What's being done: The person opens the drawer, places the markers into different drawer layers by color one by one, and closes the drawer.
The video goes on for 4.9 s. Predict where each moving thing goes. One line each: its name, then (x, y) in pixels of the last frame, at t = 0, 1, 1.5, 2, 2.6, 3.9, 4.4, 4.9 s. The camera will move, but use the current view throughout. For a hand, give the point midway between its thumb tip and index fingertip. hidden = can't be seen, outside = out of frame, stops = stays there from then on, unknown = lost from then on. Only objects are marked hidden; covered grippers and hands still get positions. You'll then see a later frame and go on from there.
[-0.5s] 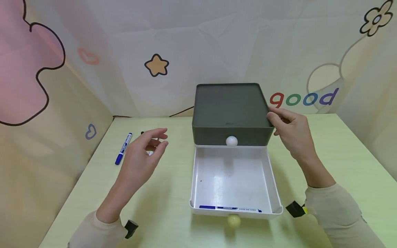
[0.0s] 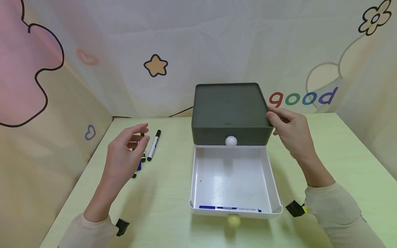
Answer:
blue-capped whiteboard marker: (124, 149) (124, 149) (124, 149) (124, 149) (124, 149) (124, 147) (118, 143) (115, 136)
left hand: (153, 131) (130, 131) (127, 135) (127, 137) (129, 140) (131, 145) (126, 142) (124, 134)

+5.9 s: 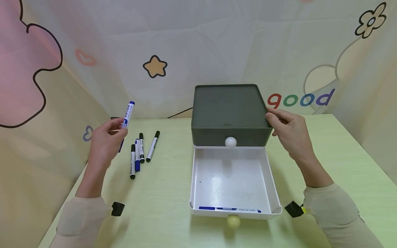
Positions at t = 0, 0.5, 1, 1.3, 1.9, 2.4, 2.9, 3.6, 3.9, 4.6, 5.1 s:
blue-capped whiteboard marker: (125, 125) (130, 123) (138, 123) (144, 123) (158, 125) (177, 130) (199, 141) (220, 153) (226, 159) (238, 177) (239, 183)
left hand: (132, 123) (137, 122) (145, 122) (151, 123) (164, 126) (181, 132) (201, 142) (217, 155) (223, 160) (231, 175) (233, 180)

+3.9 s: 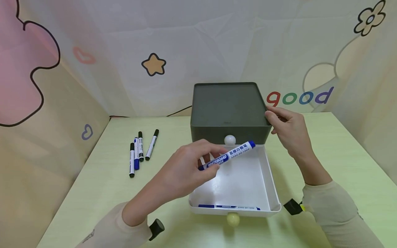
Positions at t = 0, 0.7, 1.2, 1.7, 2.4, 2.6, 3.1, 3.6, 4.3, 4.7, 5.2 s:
blue-capped whiteboard marker: (226, 157) (237, 175) (239, 181) (239, 184) (233, 196) (230, 203) stops
left hand: (223, 158) (231, 173) (232, 179) (232, 181) (233, 182) (232, 180) (228, 173) (215, 157) (192, 137) (179, 127) (165, 123)

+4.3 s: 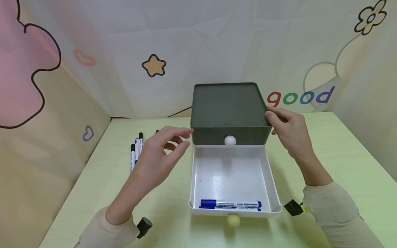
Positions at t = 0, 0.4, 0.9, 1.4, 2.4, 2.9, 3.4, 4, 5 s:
left hand: (192, 137) (179, 127) (165, 124) (153, 123) (142, 138) (143, 143) (143, 146) (143, 149) (142, 155)

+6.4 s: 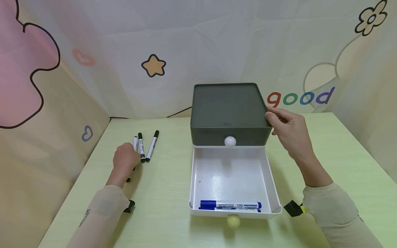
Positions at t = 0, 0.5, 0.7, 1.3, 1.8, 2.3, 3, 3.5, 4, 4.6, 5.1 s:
blue-capped whiteboard marker: (135, 152) (134, 147) (133, 146) (133, 143) (134, 141) (138, 140) (141, 137) (146, 137) (152, 137) (167, 145) (178, 151)
left hand: (141, 154) (141, 146) (140, 143) (140, 140) (141, 138) (144, 138) (148, 135) (153, 134) (159, 135) (173, 143) (184, 150)

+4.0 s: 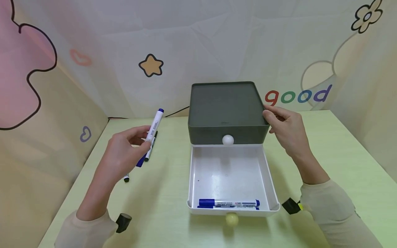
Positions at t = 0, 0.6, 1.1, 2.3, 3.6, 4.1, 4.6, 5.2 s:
blue-capped whiteboard marker: (150, 137) (165, 145) (176, 151) (213, 158) (236, 178) (235, 181) (232, 190) (232, 195)
left hand: (157, 135) (170, 142) (182, 149) (210, 159) (231, 174) (231, 177) (231, 180) (232, 191)

